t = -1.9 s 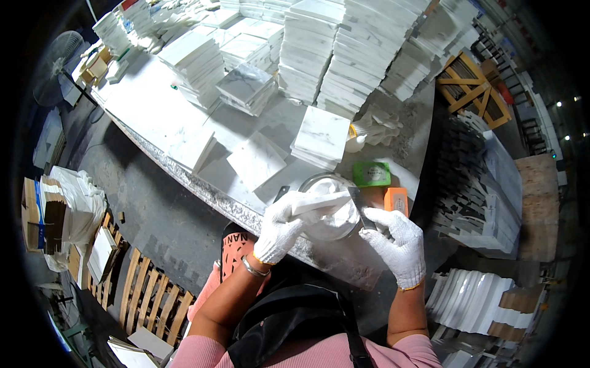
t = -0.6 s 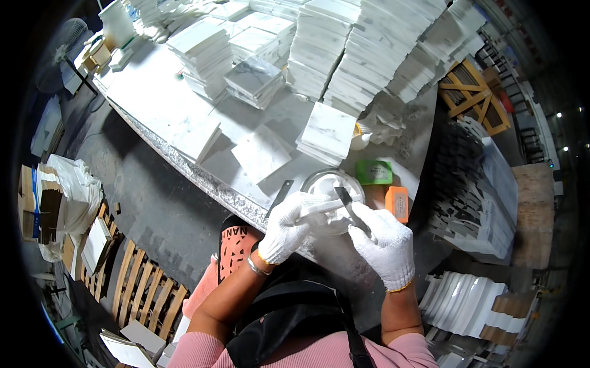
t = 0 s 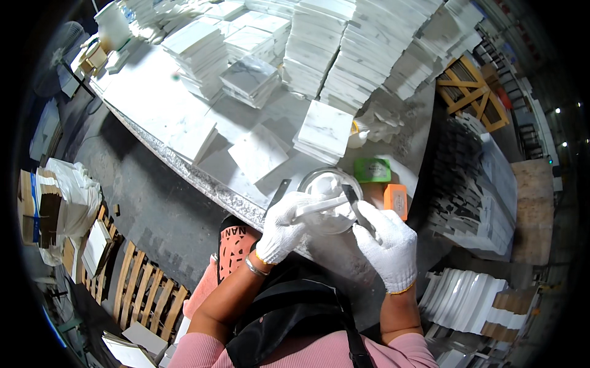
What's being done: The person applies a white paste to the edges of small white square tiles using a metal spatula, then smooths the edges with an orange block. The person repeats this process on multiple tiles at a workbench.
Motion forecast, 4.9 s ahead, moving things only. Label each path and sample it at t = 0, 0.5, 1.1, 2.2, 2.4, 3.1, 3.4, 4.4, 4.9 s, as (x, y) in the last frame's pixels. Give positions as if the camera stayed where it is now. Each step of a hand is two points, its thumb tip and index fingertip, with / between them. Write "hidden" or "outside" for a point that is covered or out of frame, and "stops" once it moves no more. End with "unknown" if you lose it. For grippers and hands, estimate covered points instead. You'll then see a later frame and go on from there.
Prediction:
white square marble tile: (322, 206) (322, 206) (308, 196) (320, 204) (319, 203) (321, 203) (322, 206) (314, 203) (317, 204)
flat metal spatula: (355, 203) (359, 203) (349, 206) (366, 207) (362, 207) (365, 204) (351, 201) (352, 212) (357, 223)
left hand: (315, 221)/(319, 202) (314, 221)/(316, 203) (301, 209)/(298, 193) (315, 218)/(313, 199) (316, 218)/(313, 199) (317, 218)/(315, 200) (313, 221)/(320, 201) (309, 215)/(306, 196) (307, 218)/(307, 198)
right hand: (360, 227)/(363, 203) (364, 225)/(366, 203) (359, 216)/(354, 205) (377, 221)/(376, 208) (373, 222)/(373, 208) (377, 224)/(378, 210) (367, 218)/(365, 204) (359, 217)/(357, 208) (363, 149)/(367, 130)

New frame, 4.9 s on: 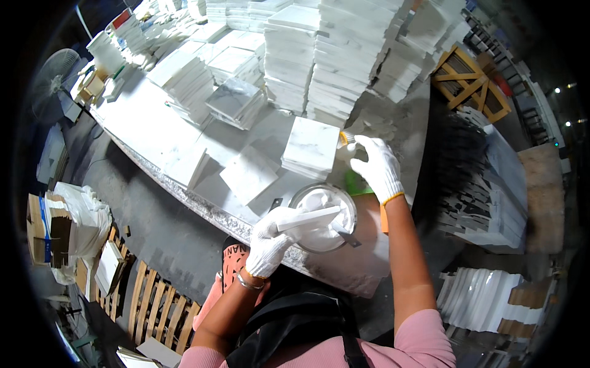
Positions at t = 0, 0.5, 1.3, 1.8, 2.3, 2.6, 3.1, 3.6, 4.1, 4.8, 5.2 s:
white square marble tile: (309, 221) (316, 219) stops
small white glue bottle: (347, 152) (375, 185) (377, 232) (375, 231) (374, 231) (374, 231) (374, 231) (372, 231) (373, 230) (373, 229) (391, 205)
left hand: (299, 235)/(299, 215) (304, 236)/(306, 213) (313, 240)/(315, 221) (308, 242)/(315, 218) (314, 238)/(316, 219) (315, 238)/(316, 219) (313, 238)/(316, 219) (314, 238)/(316, 219) (312, 238)/(317, 218) (311, 238)/(316, 217) (310, 234)/(312, 216)
right hand: (356, 160)/(359, 139) (370, 193)/(374, 176) (377, 245)/(379, 220) (377, 244)/(378, 219) (378, 242)/(377, 219) (378, 242)/(378, 220) (380, 241)/(379, 219) (377, 242)/(377, 218) (378, 242)/(377, 219) (381, 239)/(379, 216) (390, 216)/(391, 193)

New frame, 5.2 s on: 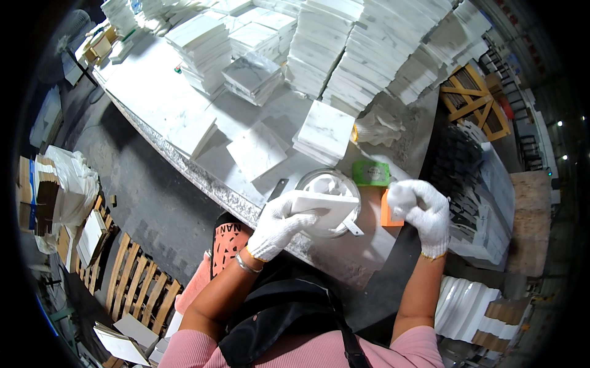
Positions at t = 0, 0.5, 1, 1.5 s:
white square marble tile: (324, 208) (317, 214) (312, 217) (307, 220)
small white glue bottle: (401, 198) (369, 148) (358, 148) (358, 148)
left hand: (317, 218)/(319, 201) (308, 206)/(313, 197) (302, 210)/(307, 202) (299, 213)/(302, 205)
right hand: (395, 210)/(399, 187) (366, 157)/(370, 142) (376, 163)/(378, 142) (356, 228)/(358, 217)

